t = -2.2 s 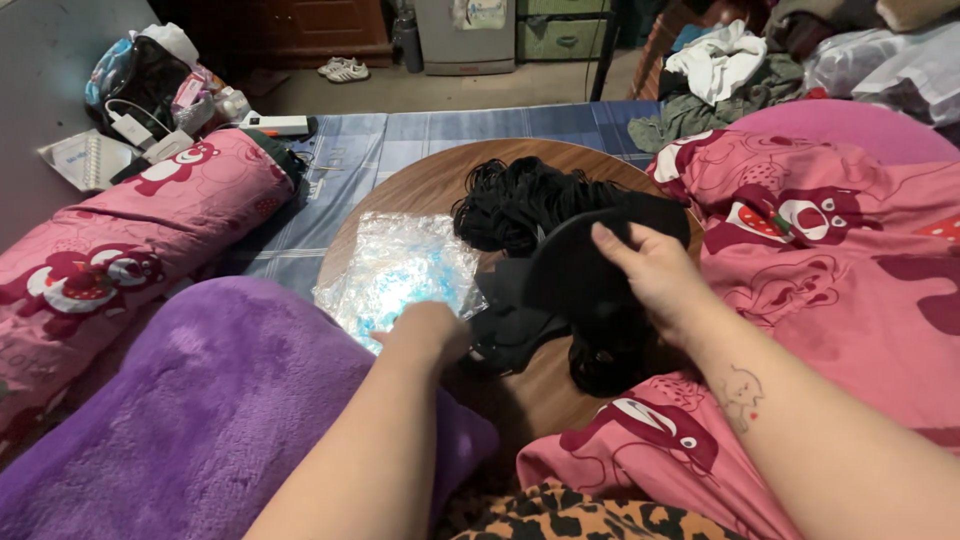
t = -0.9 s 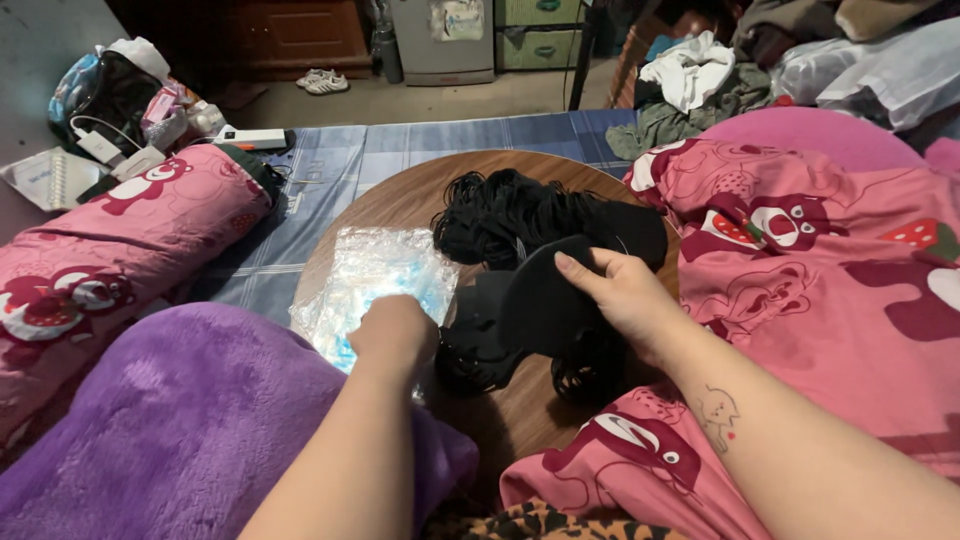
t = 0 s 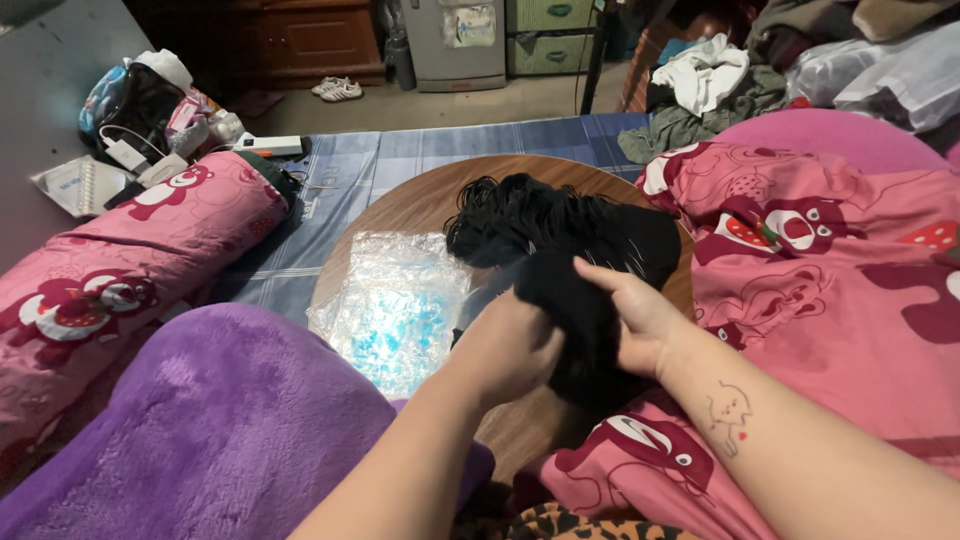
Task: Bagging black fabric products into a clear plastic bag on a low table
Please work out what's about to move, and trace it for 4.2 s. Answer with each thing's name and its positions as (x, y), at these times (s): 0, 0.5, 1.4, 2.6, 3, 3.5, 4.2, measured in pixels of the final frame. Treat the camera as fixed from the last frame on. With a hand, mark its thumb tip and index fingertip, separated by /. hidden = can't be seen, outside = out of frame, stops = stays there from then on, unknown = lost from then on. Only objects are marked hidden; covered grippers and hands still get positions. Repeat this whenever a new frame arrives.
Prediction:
bunch of black fabric face masks: (574, 315) (586, 283) (571, 304) (573, 302) (574, 299) (574, 302) (535, 307)
clear plastic bag with blue print: (483, 303) (523, 283) (518, 274) (516, 271) (520, 270) (508, 269) (485, 268)
left hand: (569, 327)/(547, 334) (488, 269)/(501, 305) (459, 246)/(461, 246) (445, 240)/(451, 247) (448, 239)/(457, 238) (429, 229)/(459, 239) (501, 269)/(510, 244)
right hand: (572, 263)/(552, 286) (602, 217)/(578, 228) (571, 249)/(567, 262) (573, 247)/(570, 260) (578, 242)/(575, 254) (571, 252)/(572, 267) (525, 309)/(521, 289)

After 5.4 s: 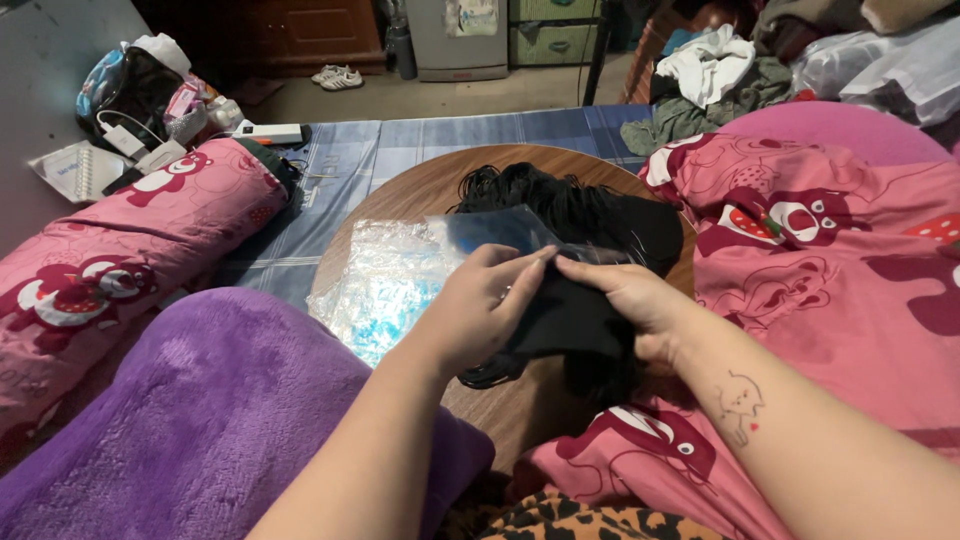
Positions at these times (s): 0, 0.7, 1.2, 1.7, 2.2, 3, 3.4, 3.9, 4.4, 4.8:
bunch of black fabric face masks: (567, 310) (581, 313) (582, 308) (585, 311) (584, 305) (588, 309) (578, 305) (588, 315) (555, 270) (580, 297)
clear plastic bag with blue print: (502, 252) (509, 248) (513, 252) (513, 252) (519, 252) (534, 254) (537, 256) (545, 258) (557, 266) (583, 281)
left hand: (538, 269)/(557, 249) (557, 278)/(573, 270) (553, 271)/(564, 261) (566, 281)/(577, 270) (555, 267)/(567, 265) (576, 273)/(585, 271) (560, 260)/(571, 258) (592, 278)/(603, 266) (645, 312)/(653, 289) (564, 251)/(567, 262)
right hand: (548, 260)/(546, 280) (574, 264)/(566, 276) (570, 266)/(564, 278) (572, 272)/(567, 289) (576, 254)/(569, 277) (576, 263)/(573, 279) (564, 264)/(569, 271) (561, 271)/(566, 277) (575, 273)/(575, 273) (562, 268)/(572, 254)

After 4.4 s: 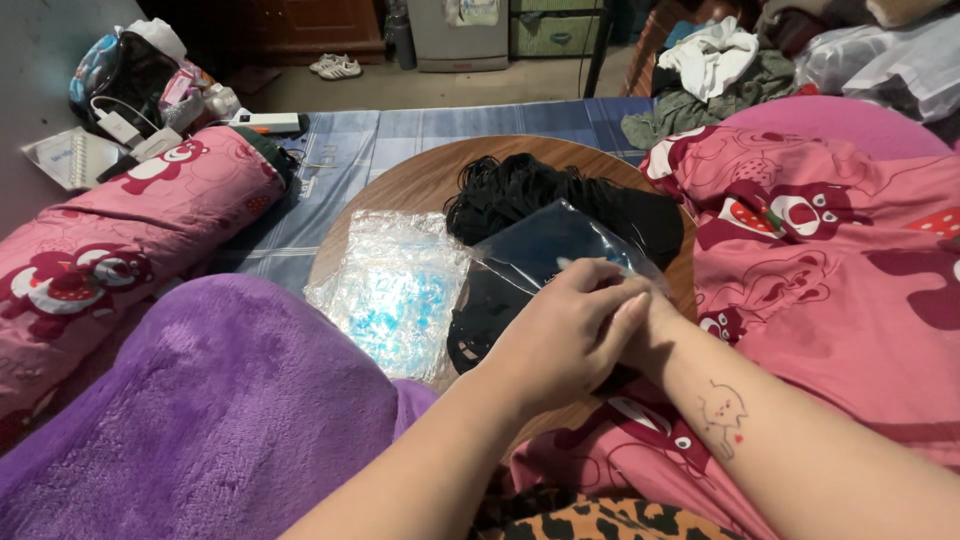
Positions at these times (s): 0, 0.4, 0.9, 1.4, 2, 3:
bunch of black fabric face masks: (555, 262) (580, 290) (555, 297) (555, 291) (522, 227) (567, 285)
clear plastic bag with blue print: (558, 258) (584, 274) (576, 294) (570, 288) (545, 223) (573, 270)
left hand: (646, 305)/(655, 283) (565, 243)/(568, 254) (504, 252)/(496, 281) (532, 253)/(524, 279) (472, 232)/(483, 226) (555, 236)/(543, 264)
right hand: (576, 265)/(575, 265) (562, 261)/(573, 247) (549, 290)/(550, 264) (557, 266)/(557, 263) (536, 312)/(533, 276) (601, 196)/(559, 226)

